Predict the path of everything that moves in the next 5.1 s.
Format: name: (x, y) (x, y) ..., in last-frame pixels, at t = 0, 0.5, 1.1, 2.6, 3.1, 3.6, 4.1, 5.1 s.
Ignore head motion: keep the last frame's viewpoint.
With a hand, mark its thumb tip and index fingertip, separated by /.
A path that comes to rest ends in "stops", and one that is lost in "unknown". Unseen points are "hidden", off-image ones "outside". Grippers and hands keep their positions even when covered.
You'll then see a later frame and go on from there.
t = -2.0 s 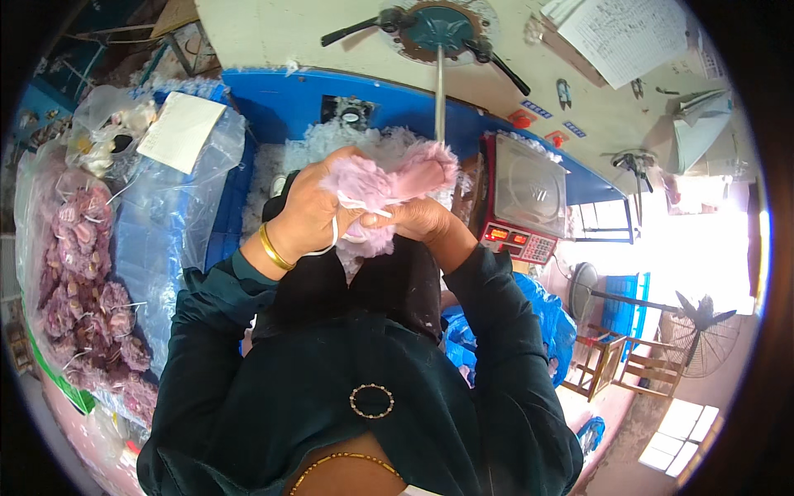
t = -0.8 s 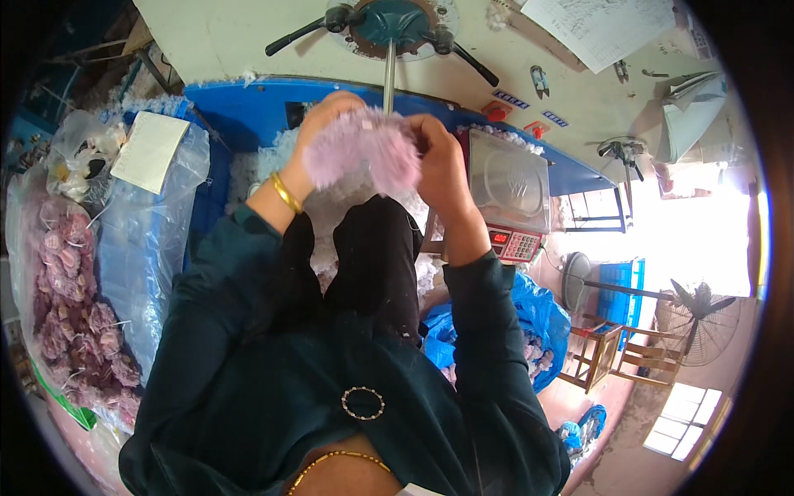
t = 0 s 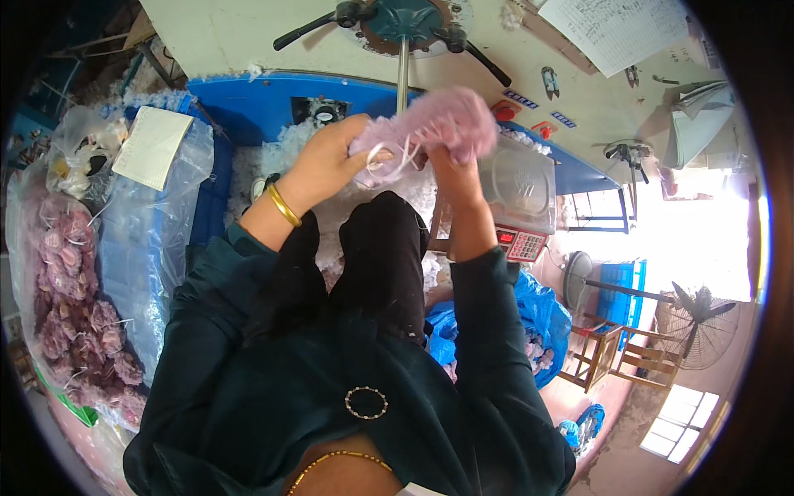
pink plush bunny doll: (397, 143) (402, 111) (383, 170) (378, 115) (379, 100) (385, 118) (379, 88) (403, 121)
left hand: (377, 157)/(377, 135) (406, 157)/(380, 128) (353, 152)/(367, 148) (381, 127)/(381, 140) (392, 127)/(385, 116) (392, 162)/(395, 142) (395, 146)/(393, 123) (405, 141)/(410, 131)
right hand: (412, 143)/(415, 119) (420, 58)/(427, 51) (400, 188)/(378, 179) (384, 74)/(397, 86) (385, 62)/(396, 68) (404, 124)/(417, 138) (391, 104)/(406, 118) (412, 112)/(408, 102)

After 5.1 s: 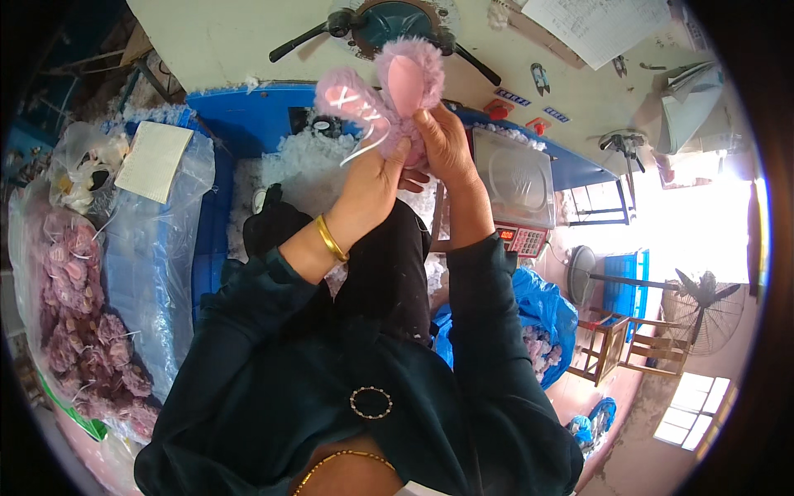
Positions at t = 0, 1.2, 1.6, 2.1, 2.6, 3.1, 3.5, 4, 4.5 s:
pink plush bunny doll: (397, 124) (388, 152) (465, 188) (508, 186) (451, 166) hidden hidden hidden hidden
pink plush bunny doll: hidden hidden hidden hidden hidden hidden hidden (93, 297) (144, 255)
left hand: (399, 144)/(404, 134) (387, 153)/(377, 139) (414, 221)/(418, 193) (336, 226)/(348, 229) (338, 212)/(350, 216) (310, 229)/(297, 204) (116, 327)/(107, 329) (116, 289)/(109, 300) (159, 272)/(153, 262)
right hand: (404, 114)/(401, 106) (388, 128)/(397, 120) (446, 216)/(465, 178) (539, 187)/(558, 183) (443, 180)/(448, 162) (469, 250)/(470, 228) (510, 267)/(512, 263) (451, 219)/(444, 208) (345, 241)/(332, 228)

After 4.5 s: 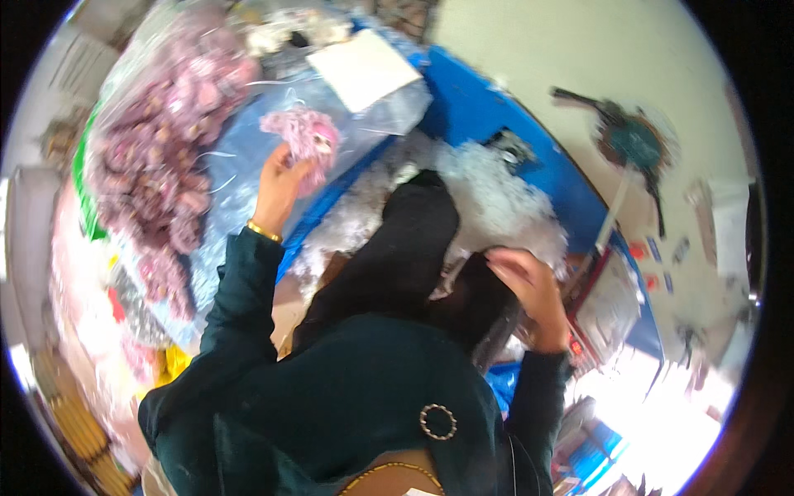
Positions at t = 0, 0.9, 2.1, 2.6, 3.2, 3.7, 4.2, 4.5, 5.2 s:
pink plush bunny doll: (306, 139) (509, 286) (553, 215) (566, 215) (562, 230) (522, 236) (582, 179) (556, 212) (563, 178)
left hand: (310, 165)/(310, 152) (528, 285)/(543, 277) (580, 197)/(575, 199) (572, 231)/(580, 216) (575, 235)/(576, 219) (572, 230)/(578, 237) (582, 245)/(579, 223) (583, 244)/(572, 240) (585, 217)/(584, 212)
right hand: (501, 271)/(497, 253) (531, 294)/(534, 275) (615, 196)/(620, 199) (616, 202)/(618, 201) (620, 239)/(607, 225) (539, 272)/(553, 272) (604, 176)/(612, 185) (597, 206)/(598, 218) (607, 178)/(605, 189)

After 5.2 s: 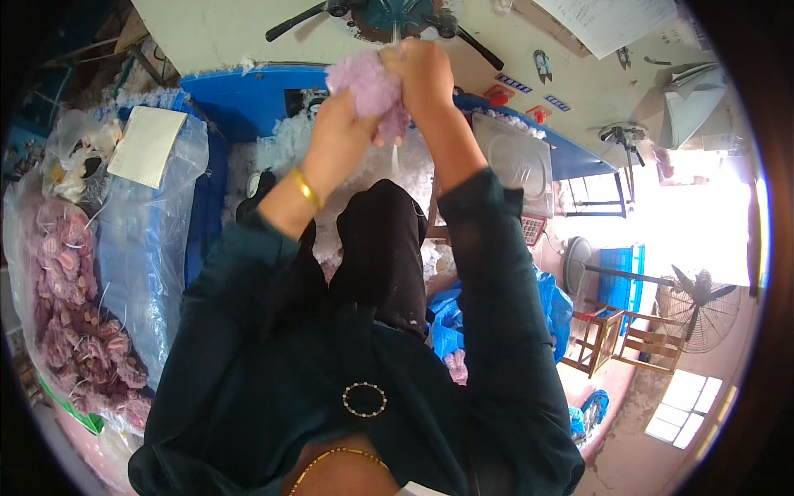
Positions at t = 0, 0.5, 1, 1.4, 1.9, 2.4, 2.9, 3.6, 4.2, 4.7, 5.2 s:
pink plush bunny doll: (370, 92) (381, 109) (379, 110) (375, 117) (407, 121) (394, 108) (389, 108) (509, 170) (480, 168) (570, 300) (397, 103)
left hand: (385, 115)/(386, 110) (380, 137)/(393, 124) (395, 158)/(394, 121) (377, 144)/(382, 119) (410, 113)/(415, 106) (406, 124)/(405, 106) (400, 104)/(386, 94) (292, 199)/(300, 202) (127, 311)/(108, 314) (134, 356)/(122, 351) (133, 290)/(117, 287)
right hand: (386, 63)/(398, 73) (394, 105)/(412, 118) (391, 106)/(407, 115) (391, 104)/(403, 114) (424, 114)/(423, 90) (394, 155)/(410, 99) (382, 129)/(400, 87) (529, 166)/(541, 167) (477, 179)/(488, 162) (559, 297)/(566, 283) (371, 140)/(405, 90)

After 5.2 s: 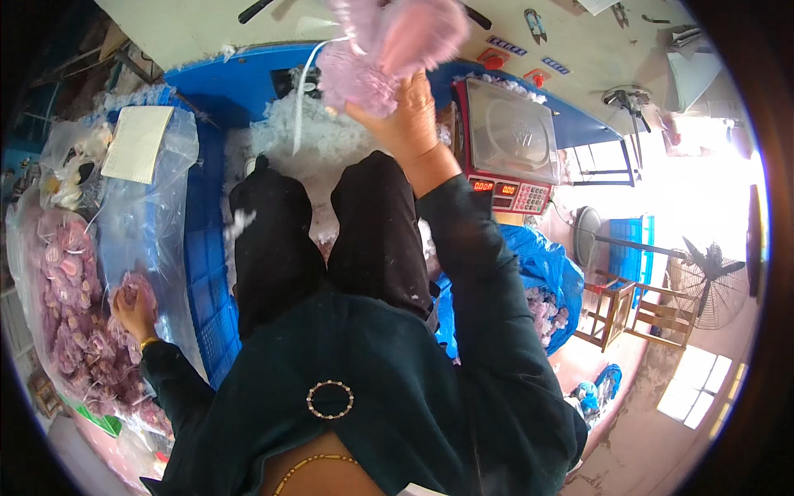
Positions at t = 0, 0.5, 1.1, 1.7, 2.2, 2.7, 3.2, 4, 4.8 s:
pink plush bunny doll: (372, 68) (393, 136) hidden hidden hidden hidden hidden hidden hidden
pink plush bunny doll: (134, 293) (128, 290) (301, 181) (348, 183) (362, 184) (343, 65) (364, 90) (383, 72) (373, 128)
left hand: (136, 293)/(120, 292) (130, 296)/(122, 295) (285, 185)/(281, 169) (336, 198)/(340, 183) (348, 182)/(345, 149) (349, 73)/(358, 63) (336, 74)/(348, 72) (368, 109)/(362, 92) (331, 100)/(353, 104)
right hand: (350, 110)/(378, 54) (386, 180)/(403, 130) (354, 197)/(342, 204) (350, 214)/(355, 154) (371, 188)/(365, 172) (370, 71)/(387, 47) (375, 34)/(389, 25) (394, 24)/(400, 18) (401, 109)/(369, 112)

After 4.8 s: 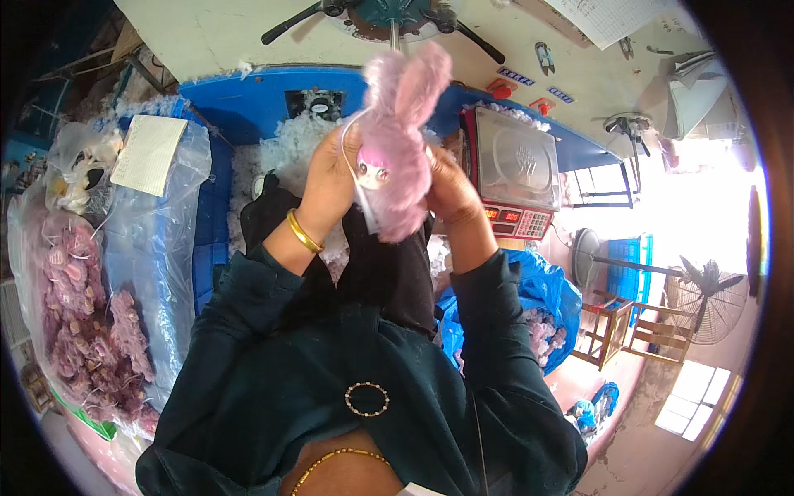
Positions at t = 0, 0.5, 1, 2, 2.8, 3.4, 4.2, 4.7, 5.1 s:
pink plush bunny doll: (395, 159) (379, 170) (380, 105) (368, 98) (383, 127) (380, 82) (385, 121) (377, 102) (372, 102)
left hand: (356, 129)/(375, 133) (376, 118)/(401, 125) (393, 165)/(374, 139) (400, 111)/(382, 135) (353, 117)/(380, 123) (404, 135)/(395, 92) (377, 137)/(385, 117) (390, 122)/(382, 104) (348, 106)/(363, 102)
right hand: (423, 143)/(391, 143) (380, 182)/(408, 186) (386, 92)/(406, 98) (384, 66)/(393, 77) (392, 97)/(408, 106) (398, 95)/(409, 103) (410, 116)/(421, 134) (366, 119)/(392, 87) (352, 120)/(391, 86)

